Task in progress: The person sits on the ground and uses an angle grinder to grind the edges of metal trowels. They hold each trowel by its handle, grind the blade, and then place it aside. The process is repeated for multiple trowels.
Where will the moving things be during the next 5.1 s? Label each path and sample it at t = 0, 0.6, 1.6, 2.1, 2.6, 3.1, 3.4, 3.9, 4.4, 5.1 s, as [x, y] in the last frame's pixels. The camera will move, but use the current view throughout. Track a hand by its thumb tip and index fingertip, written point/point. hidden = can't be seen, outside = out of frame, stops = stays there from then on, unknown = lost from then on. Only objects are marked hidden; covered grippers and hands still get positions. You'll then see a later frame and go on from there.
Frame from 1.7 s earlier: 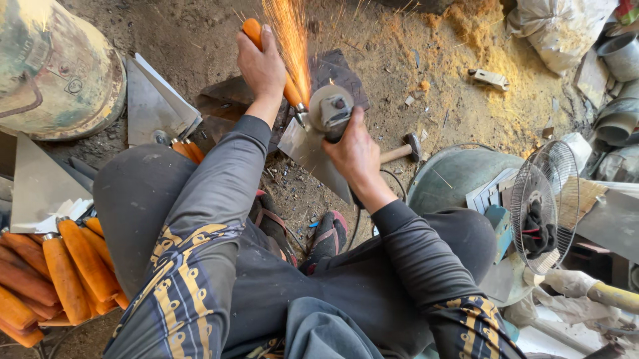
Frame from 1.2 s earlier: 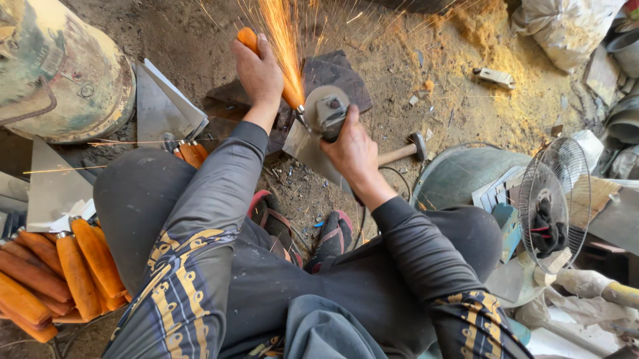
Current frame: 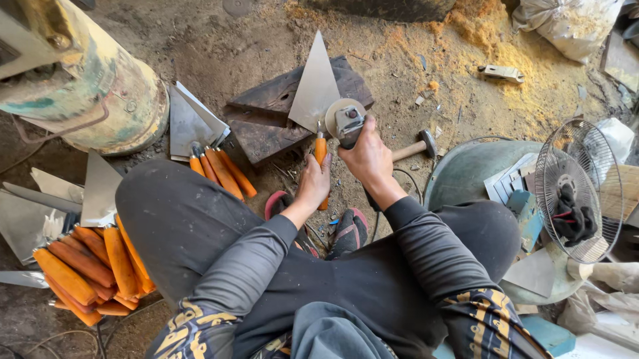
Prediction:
angle grinder: [356, 144] [351, 139] [390, 140] [395, 140] [389, 142] [389, 147] [388, 143] [373, 146] [364, 146] [347, 144]
trowel with orange handle: [321, 132] [322, 131] [34, 267] [31, 253] stops
trowel with orange handle: [193, 153] [193, 153] [193, 153] [193, 153] [191, 160] [160, 111] [213, 31] [317, 135] [321, 136] [323, 137]
left hand: [329, 153]/[317, 159] [324, 155]/[313, 162] [52, 298]/[52, 308] [109, 254]/[102, 266] [195, 170]/[185, 179] [162, 136]/[158, 137] [217, 75]/[207, 81] [320, 155]/[309, 160] [323, 154]/[315, 161] [324, 151]/[320, 158]
right hand: [342, 149]/[375, 114] [337, 147]/[367, 110] [374, 117]/[378, 110] [380, 125]/[407, 101] [375, 122]/[396, 109] [379, 125]/[404, 110] [379, 128]/[405, 109] [367, 125]/[380, 115] [349, 133]/[371, 115] [331, 150]/[359, 129]

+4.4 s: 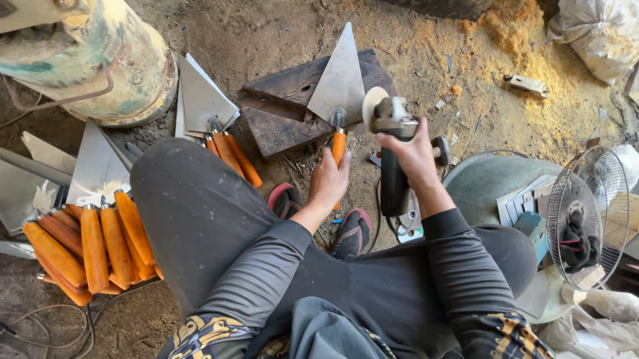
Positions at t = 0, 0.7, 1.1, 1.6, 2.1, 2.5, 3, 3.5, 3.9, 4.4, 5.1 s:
angle grinder: [393, 150] [374, 144] [372, 132] [372, 127] [374, 130] [376, 133] [373, 140] [376, 140] [375, 143] [370, 140] [382, 127]
right hand: [380, 135]/[405, 116] [356, 149]/[389, 130] [356, 141]/[389, 116] [357, 136]/[391, 112] [358, 138]/[391, 114] [362, 138]/[394, 115] [359, 149]/[393, 121] [362, 147]/[394, 126] [366, 148]/[400, 123] [354, 151]/[387, 128] [364, 138]/[398, 114]

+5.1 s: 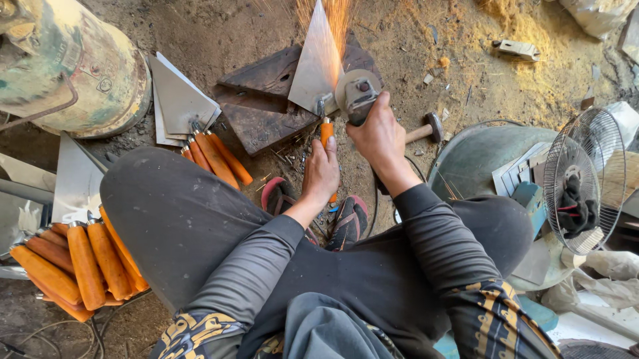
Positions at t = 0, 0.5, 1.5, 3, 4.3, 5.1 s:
angle grinder: [364, 116] [358, 128] [354, 127] [354, 134] [353, 126] [352, 118]
right hand: [347, 128]/[379, 101] [348, 134]/[383, 102] [337, 129]/[372, 104] [335, 136]/[376, 108] [333, 130]/[371, 104] [338, 125]/[372, 95]

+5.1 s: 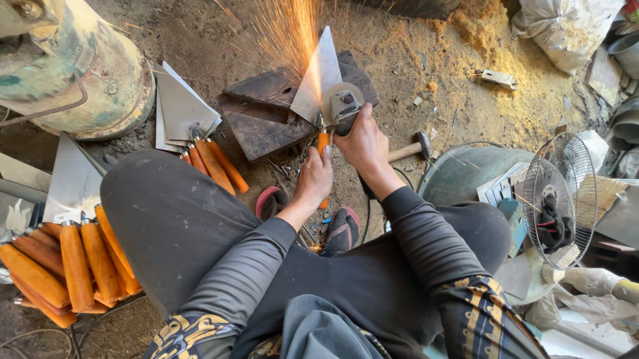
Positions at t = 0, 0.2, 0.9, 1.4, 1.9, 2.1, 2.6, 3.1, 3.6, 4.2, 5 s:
angle grinder: [351, 128] [355, 125] [359, 131] [362, 137] [385, 145] [409, 148] [440, 157] [408, 160] [353, 141] [346, 129] [338, 114]
trowel with orange handle: [323, 129] [325, 128] [324, 128] [322, 126] [321, 125] [317, 109] [339, 93] [299, 107] [302, 96] [308, 95] [310, 97]
left hand: [328, 142]/[321, 153] [328, 145]/[324, 157] [328, 144]/[321, 157] [325, 143]/[320, 154] [322, 152]/[308, 148] [294, 145]/[292, 126] [275, 112]/[277, 97] [224, 44]/[229, 52] [264, 19]/[260, 28] [270, 23]/[263, 29] [283, 19]/[277, 23]
right hand: [338, 134]/[370, 107] [337, 133]/[368, 107] [346, 135]/[377, 111] [349, 142]/[380, 121] [367, 142]/[405, 126] [399, 126]/[432, 125] [474, 128]/[437, 126] [429, 131]/[402, 133] [334, 147]/[368, 127] [329, 137]/[358, 116] [322, 122]/[349, 102]

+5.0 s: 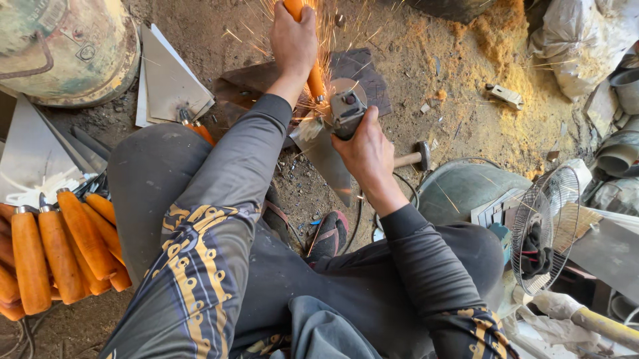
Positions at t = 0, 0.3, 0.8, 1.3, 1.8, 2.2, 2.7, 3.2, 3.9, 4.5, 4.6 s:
angle grinder: [352, 130] [355, 141] [357, 133] [357, 131] [357, 132] [356, 133] [356, 138] [351, 125] [351, 133] [362, 138] [354, 143]
left hand: [306, 8]/[297, 10] [311, 11]/[302, 14] [313, 9]/[304, 13] [314, 12]/[306, 19] [312, 12]/[305, 20] [310, 11]/[302, 18] [307, 10]/[298, 16] [305, 12]/[299, 21] [300, 13]/[293, 22] stops
right hand: [333, 135]/[366, 118] [338, 151]/[372, 131] [333, 136]/[371, 121] [331, 134]/[371, 118] [332, 133]/[372, 117] [332, 135]/[371, 121] [336, 147]/[369, 129] [332, 133]/[367, 114] [334, 140]/[369, 123] [340, 146]/[373, 127] [338, 148]/[373, 126]

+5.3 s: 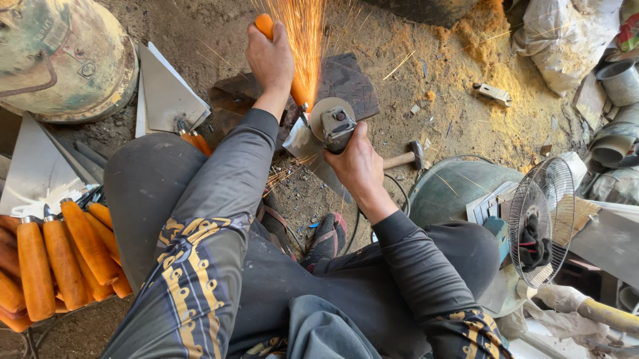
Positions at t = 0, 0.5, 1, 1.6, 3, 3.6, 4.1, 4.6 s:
angle grinder: [343, 144] [341, 137] [343, 133] [342, 141] [355, 167] [352, 156] [367, 148] [387, 163]
trowel with orange handle: [304, 109] [304, 110] [304, 109] [303, 113] [317, 144] [316, 147] [289, 149] outside
left hand: [277, 25]/[275, 33] [276, 25]/[272, 32] [274, 26]/[272, 35] [265, 32]/[249, 22] [326, 164]/[317, 174] [318, 167]/[303, 172] [293, 174]/[274, 181] outside
right hand: [325, 153]/[354, 134] [321, 142]/[355, 125] [326, 139]/[358, 124] [327, 147]/[362, 127] [336, 169]/[370, 152] [336, 161]/[368, 141] [345, 131]/[399, 110] [392, 131]/[392, 127]

